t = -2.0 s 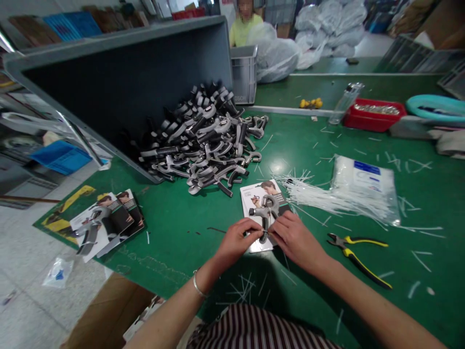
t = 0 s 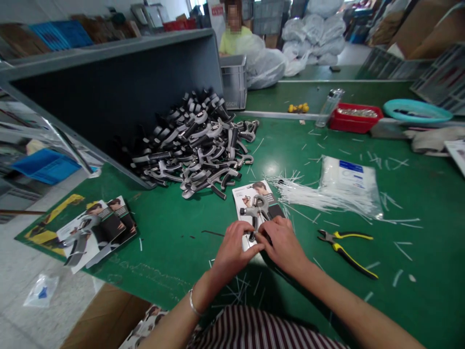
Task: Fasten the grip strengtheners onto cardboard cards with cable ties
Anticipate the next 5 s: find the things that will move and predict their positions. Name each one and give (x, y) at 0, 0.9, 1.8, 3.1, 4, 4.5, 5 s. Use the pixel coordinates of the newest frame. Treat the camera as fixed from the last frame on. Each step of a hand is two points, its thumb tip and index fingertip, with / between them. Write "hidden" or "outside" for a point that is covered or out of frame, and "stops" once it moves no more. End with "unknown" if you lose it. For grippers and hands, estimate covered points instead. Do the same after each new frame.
gray and black grip strengthener: (256, 208) (255, 216) (251, 205) (248, 206) (183, 215) (143, 221) (143, 221)
printed cardboard card: (255, 213) (255, 219) (250, 206) (253, 213) (186, 220) (146, 225) (146, 225)
yellow and black cutting pliers: (340, 244) (339, 244) (274, 214) (259, 216) (323, 249) (331, 256) (331, 256)
printed cardboard card: hidden (259, 243) (259, 243) (259, 243) (259, 243) (259, 217) (238, 218)
left hand: (262, 245)/(256, 232) (232, 221)/(232, 216) (242, 204)/(237, 203) (237, 202)/(238, 211) unknown
right hand: (259, 233)/(262, 236) (332, 257)/(336, 229) (285, 214)/(269, 193) (268, 212)/(248, 198) (321, 259)/(320, 240) (303, 211)/(303, 213) (287, 210)/(285, 211)

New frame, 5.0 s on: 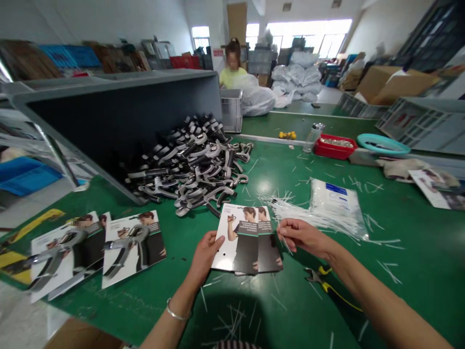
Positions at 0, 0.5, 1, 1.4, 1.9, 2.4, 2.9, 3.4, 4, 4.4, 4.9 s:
printed cardboard card: (237, 238) (219, 239) (224, 239) (227, 240) (230, 240) (227, 241) (224, 238) (230, 243) (241, 226) (249, 245) (250, 255)
white cable tie: (286, 241) (245, 224) (244, 225) (236, 230) (236, 232) (230, 236) (231, 236) hidden hidden hidden hidden
white cable tie: hidden hidden hidden hidden hidden hidden hidden hidden (291, 199) (290, 202) (260, 225)
left hand: (226, 237)/(224, 234) (208, 231)/(214, 228) unknown
right hand: (283, 230)/(281, 231) (243, 225)/(243, 224) (240, 226)/(238, 226) (235, 232)/(233, 233) (237, 234)/(235, 234) (234, 239)/(226, 239) (230, 240)/(226, 239) (278, 225)/(275, 225) (291, 193)/(289, 196) (295, 192)/(291, 192) (266, 225)/(260, 221)

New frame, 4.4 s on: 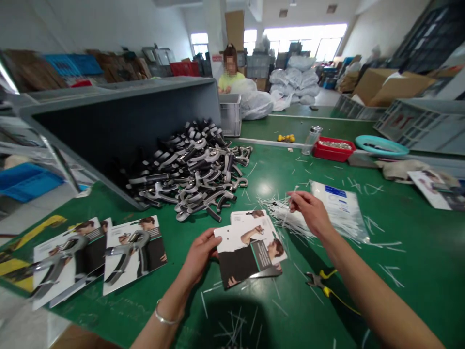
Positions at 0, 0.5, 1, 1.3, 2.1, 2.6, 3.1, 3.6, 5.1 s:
printed cardboard card: (248, 250) (252, 258) (251, 259) (250, 258) (258, 247) (266, 265) (261, 269) (255, 262) (251, 246)
white cable tie: (289, 206) (261, 228) (258, 228) (256, 229) (250, 218) (242, 236) (235, 239) (241, 231) (252, 259)
left hand: (224, 235)/(226, 230) (230, 241)/(233, 233) (231, 240)/(234, 231) (230, 241)/(233, 231) (232, 243)/(233, 238) (235, 268)/(246, 263) (234, 267)/(240, 255) (231, 256)/(234, 253) (213, 228)/(213, 224)
right hand: (293, 195)/(290, 196) (265, 229)/(260, 226) (266, 236)/(255, 230) (266, 238)/(256, 231) (247, 221)/(246, 223) (239, 236)/(238, 236) (231, 239)/(232, 240) (237, 236)/(235, 236) (233, 191)/(233, 189)

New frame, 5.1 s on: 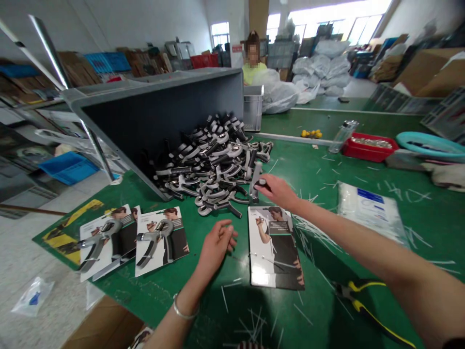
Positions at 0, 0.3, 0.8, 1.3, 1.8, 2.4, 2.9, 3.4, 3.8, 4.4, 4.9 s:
gray and black grip strengthener: (256, 182) (257, 226) (274, 217) (272, 235) (274, 233) (275, 234) (274, 233) (274, 233) (275, 229) (270, 231) (268, 233)
white cable tie: (272, 261) (272, 261) (272, 261) hidden hidden hidden hidden hidden hidden (262, 252) (263, 249)
left hand: (236, 227)/(235, 223) (248, 215)/(250, 210) (267, 217)/(267, 210) (266, 223)/(269, 220) (274, 229)/(276, 229) (272, 230)/(274, 229) (272, 229)/(274, 229) (272, 229)/(273, 231) (285, 249)/(285, 252) (261, 252)/(259, 250) (257, 252)/(260, 254)
right hand: (257, 190)/(255, 187) (274, 257)/(264, 246) (288, 222)/(290, 222) (282, 250)/(277, 245) (279, 232)/(278, 235) (277, 237)/(276, 242) unknown

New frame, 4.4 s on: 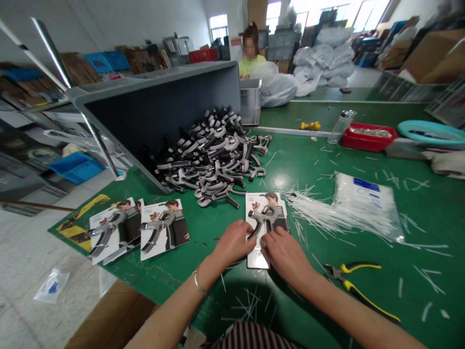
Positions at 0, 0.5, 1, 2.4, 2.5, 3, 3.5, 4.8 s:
yellow and black cutting pliers: (348, 277) (348, 277) (348, 277) (348, 277) (348, 277) (348, 277) (352, 282) (284, 223)
left hand: (255, 237)/(254, 236) (251, 236)/(254, 238) (256, 234)/(258, 233) (254, 234)/(255, 237) (254, 235)/(255, 238) (252, 238)/(251, 232) (244, 220)/(246, 225) (258, 230)/(255, 228)
right hand: (266, 245)/(264, 247) (266, 235)/(261, 237) (268, 235)/(269, 240) (259, 235)/(259, 235) (258, 236)/(260, 238) (262, 234)/(262, 237) (354, 297)/(346, 262) (289, 223)/(274, 213)

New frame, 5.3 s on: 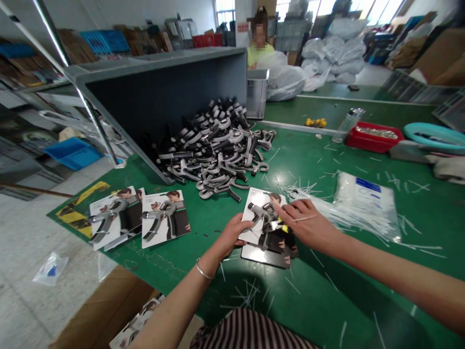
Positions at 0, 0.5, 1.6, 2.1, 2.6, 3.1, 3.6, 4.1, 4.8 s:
yellow and black cutting pliers: (285, 226) (277, 231) (330, 278) stops
printed cardboard card: (262, 219) (264, 219) (163, 219) stops
gray and black grip strengthener: (263, 214) (265, 215) (163, 221) stops
printed cardboard card: (269, 252) (269, 252) (269, 252) (271, 230) (269, 231) (258, 228) (241, 218) (249, 221) (249, 220)
white cable tie: hidden hidden hidden (319, 205) (322, 208) (310, 226) (291, 211) (277, 213) (272, 214)
left hand: (254, 222)/(252, 221) (256, 225)/(254, 220) (169, 228)/(157, 216) (258, 241)/(249, 220) (253, 235)/(249, 219) (247, 230)/(237, 215) (238, 222)/(238, 206) (236, 214)/(238, 207) (245, 218)/(245, 219)
right hand: (290, 220)/(274, 208) (280, 225)/(263, 215) (319, 215)/(316, 213) (322, 207)/(320, 210) (326, 205)/(319, 209) (311, 214)/(306, 215) (300, 203)/(300, 206) (274, 212)/(272, 212) (269, 214)/(267, 214)

